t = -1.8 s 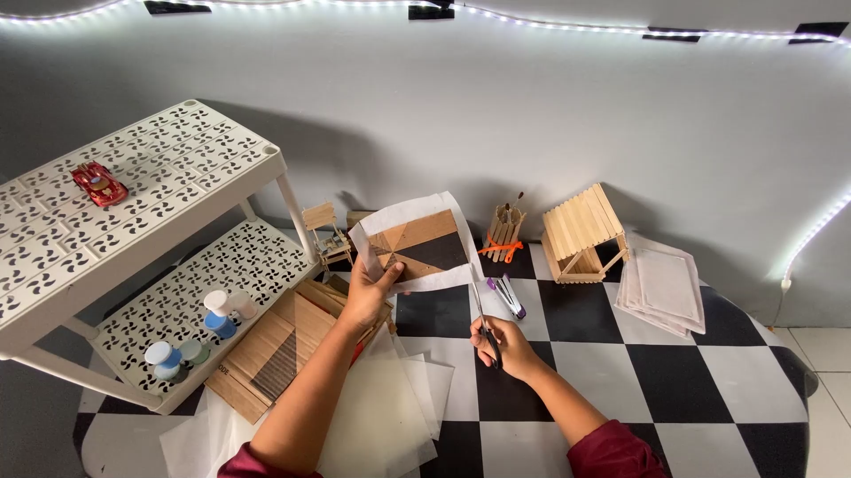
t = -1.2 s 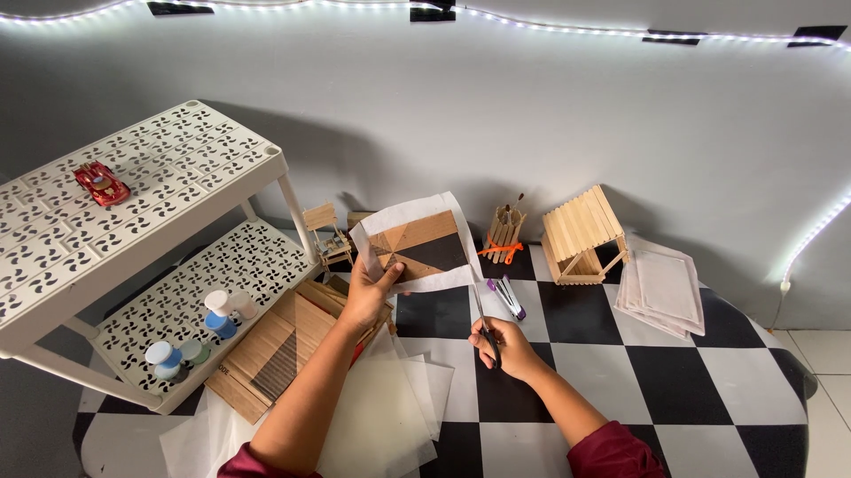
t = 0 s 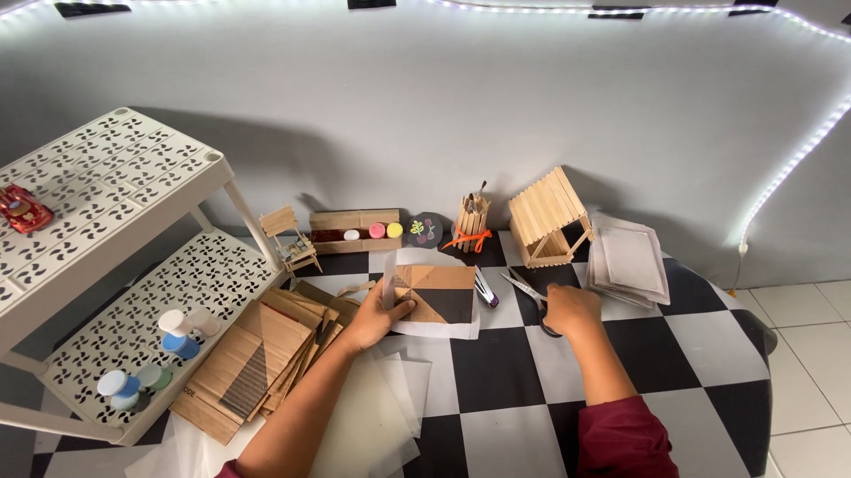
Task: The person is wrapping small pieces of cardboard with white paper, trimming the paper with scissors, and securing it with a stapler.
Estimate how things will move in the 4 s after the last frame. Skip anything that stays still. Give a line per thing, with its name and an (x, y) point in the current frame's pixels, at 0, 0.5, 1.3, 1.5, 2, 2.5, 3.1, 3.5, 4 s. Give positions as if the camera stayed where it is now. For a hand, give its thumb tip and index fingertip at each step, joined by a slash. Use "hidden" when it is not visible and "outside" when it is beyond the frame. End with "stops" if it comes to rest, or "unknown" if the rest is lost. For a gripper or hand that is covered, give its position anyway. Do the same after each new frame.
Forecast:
cardboard piece with white paper wrapping: (433, 293) (435, 294) (445, 298) (445, 295) (461, 300) (460, 300) (462, 299) (461, 299) (464, 307)
black-handled scissors: (539, 299) (514, 269) (521, 277) stops
left hand: (419, 308)/(418, 283) (422, 314)/(419, 287) (432, 311)/(428, 277) (431, 308)/(430, 271) (444, 314)/(439, 270) (408, 276)/(429, 277) (414, 284)/(431, 277) (415, 285)/(432, 275) (432, 297)/(433, 290)
right hand: (552, 318)/(554, 292) (513, 281)/(522, 278) (501, 274)/(483, 284) (502, 275)/(481, 262) (479, 295)/(486, 291) (482, 295)/(488, 297) (486, 293)/(491, 290) stops

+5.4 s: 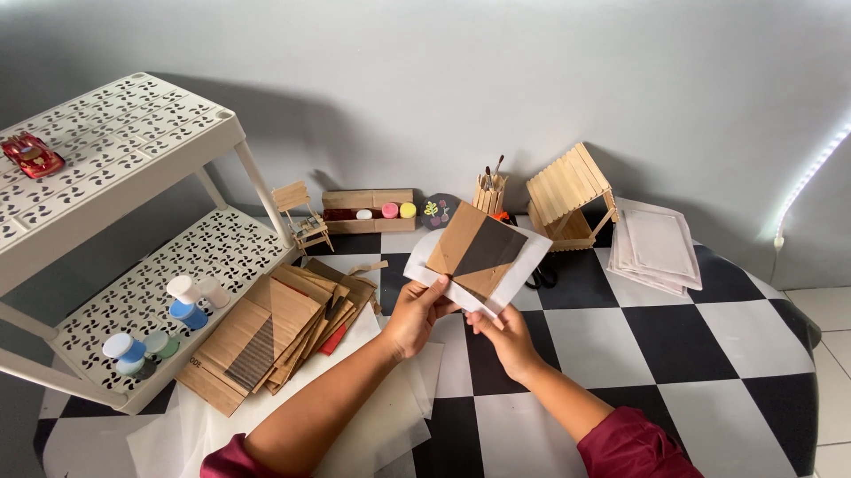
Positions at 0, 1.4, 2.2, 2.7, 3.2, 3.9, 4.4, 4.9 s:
cardboard piece with white paper wrapping: (479, 256) (484, 286) (480, 295) (455, 247) (468, 259) (415, 227) (428, 232) (450, 249)
small purple stapler: hidden hidden hidden hidden hidden (492, 282) (492, 280) (488, 309)
left hand: (447, 274)/(456, 283) (462, 311)/(461, 299) (460, 307)/(457, 296) (441, 275)/(431, 258) (455, 293)/(444, 277) (424, 262)/(410, 250) (433, 271)/(420, 253) (453, 288)/(441, 268)
right hand: (473, 311)/(472, 311) (513, 279)/(519, 265) (513, 290)/(525, 289) (513, 286)/(493, 307) (489, 291)/(485, 301) (485, 295)/(503, 302) (494, 288)/(495, 262) (485, 291)/(476, 296)

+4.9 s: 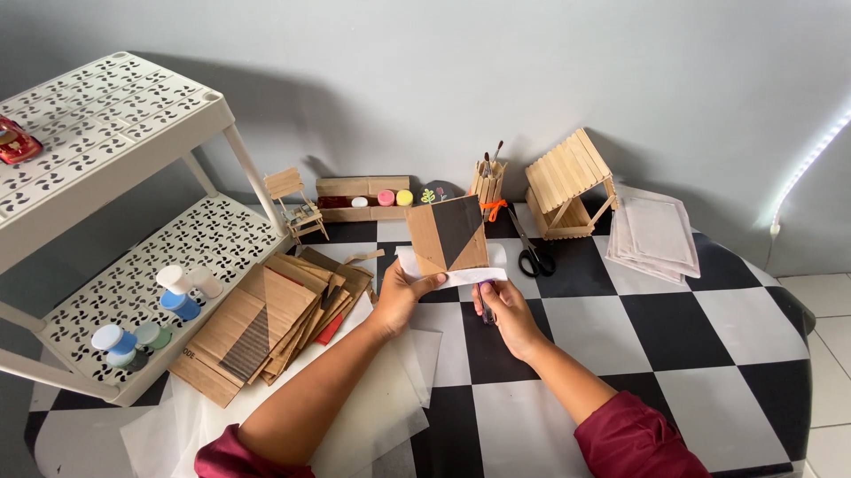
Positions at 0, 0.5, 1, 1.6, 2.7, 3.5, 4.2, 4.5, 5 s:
cardboard piece with white paper wrapping: (448, 239) (454, 243) (454, 244) (455, 242) (473, 244) (467, 242) (452, 245) (474, 278) (474, 329)
small purple stapler: (487, 300) (488, 300) (491, 299) (506, 308) (479, 317) (485, 310) (510, 283) hidden hidden
left hand: (451, 279)/(439, 258) (455, 284)/(444, 263) (456, 284)/(443, 265) (462, 283)/(451, 267) (471, 292)/(463, 278) (462, 283)/(456, 272) (447, 290)/(425, 242) (451, 326)/(448, 263) (440, 277)/(456, 276)
right hand: (484, 282)/(474, 286) (485, 280)/(482, 287) (483, 280)/(482, 290) (491, 276)/(495, 283) (468, 297)/(467, 302) (478, 287)/(473, 296) (493, 281)/(496, 276) (508, 268)/(504, 258) (491, 309)/(488, 294)

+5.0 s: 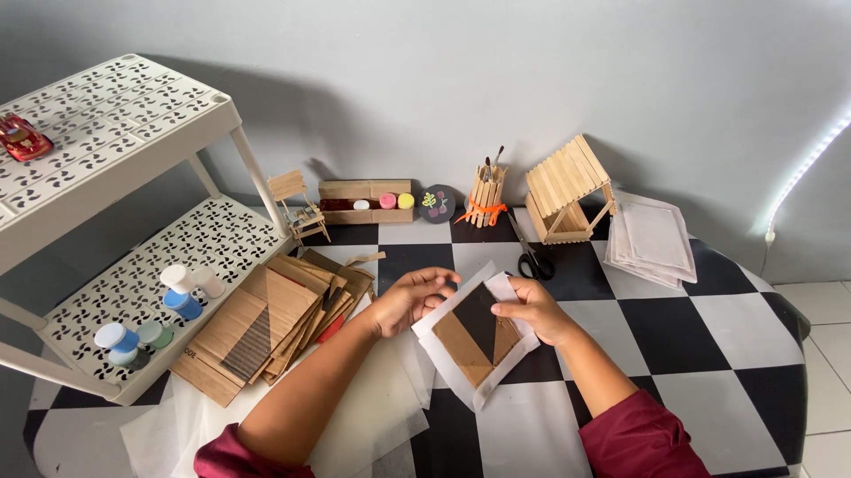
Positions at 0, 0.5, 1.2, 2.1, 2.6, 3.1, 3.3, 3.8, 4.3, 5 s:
cardboard piece with white paper wrapping: (476, 332) (471, 323) (467, 294) (478, 293) (456, 231) (482, 251) (482, 250) (481, 249) (479, 248) (461, 227)
small purple stapler: hidden hidden hidden hidden (540, 298) (540, 298) (540, 298) hidden hidden (492, 293)
left hand: (443, 279)/(459, 279) (456, 296)/(456, 292) (433, 266)/(439, 268) (449, 292)/(445, 288) (440, 265)/(441, 266) (462, 287)/(460, 290) (458, 289)/(453, 286) (456, 284)/(454, 285) (454, 287)/(448, 287) (447, 272)/(443, 276)
right hand: (493, 312)/(490, 298) (502, 273)/(490, 270) (487, 294)/(506, 250) (499, 285)/(530, 239) (465, 309)/(458, 316) (492, 285)/(489, 302) (492, 282)/(492, 301) (504, 271)/(495, 297) (510, 271)/(501, 292) (479, 300)/(490, 282)

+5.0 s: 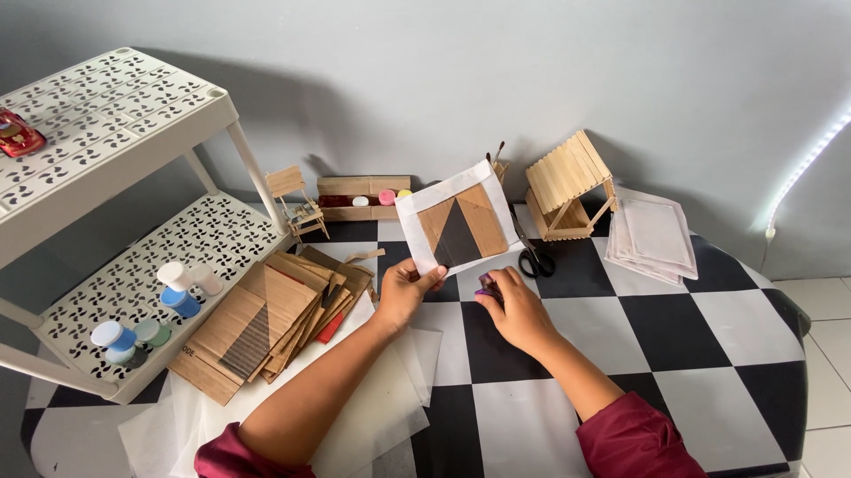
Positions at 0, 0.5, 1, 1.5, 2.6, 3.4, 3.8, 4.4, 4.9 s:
cardboard piece with white paper wrapping: (460, 224) (485, 244) (488, 247) (488, 249) (468, 240) (459, 247) (460, 252) (466, 259) (457, 252)
small purple stapler: (491, 291) (477, 307) (477, 309) (482, 309) (502, 315) (500, 315) (473, 316) (479, 310) (483, 298)
left hand: (446, 270)/(441, 273) (467, 287)/(460, 291) (479, 294)/(471, 299) (479, 298)/(472, 299) (463, 296)/(451, 265) (463, 287)/(454, 266) (466, 294)/(458, 275) (478, 297)/(460, 268) (465, 290)/(451, 264)
right hand: (478, 297)/(489, 280) (470, 300)/(465, 299) (473, 297)/(467, 293) (475, 296)/(468, 302) (497, 278)/(493, 287) (483, 287)/(478, 300) (457, 309)/(459, 295) (474, 299)/(474, 292) (467, 297)/(472, 286)

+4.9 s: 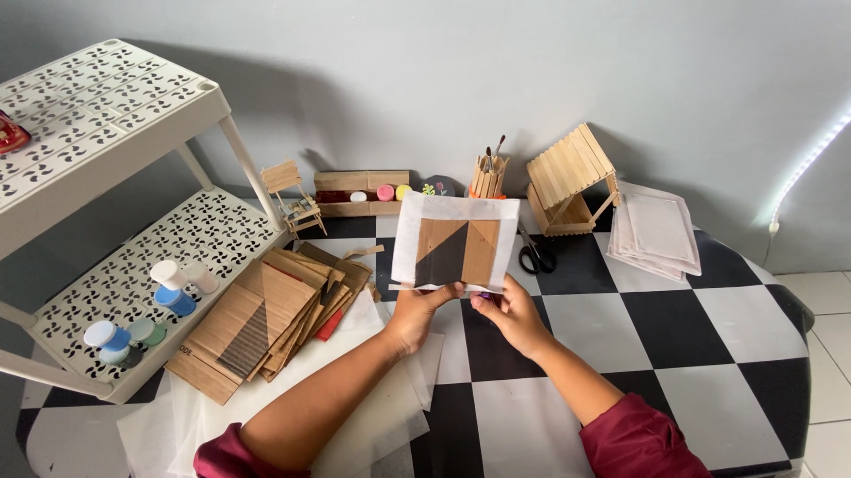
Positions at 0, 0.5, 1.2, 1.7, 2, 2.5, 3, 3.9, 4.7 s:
cardboard piece with white paper wrapping: (457, 248) (459, 247) (475, 288) (472, 293) (476, 294) (480, 294) (479, 295) (485, 310) (483, 309)
left hand: (466, 287)/(451, 260) (440, 267)/(438, 258) (441, 269)/(442, 250) (435, 265)/(433, 255) (438, 268)/(437, 262) (443, 269)/(448, 265) (444, 272)/(442, 259) (446, 282)/(449, 272) (453, 286)/(449, 273)
right hand: (468, 294)/(473, 282) (504, 284)/(514, 261) (510, 258)/(510, 248) (509, 265)/(510, 255) (509, 263)/(510, 252) (517, 259)/(510, 249) (514, 261)/(509, 250) (514, 268)/(503, 268) (516, 262)/(506, 264)

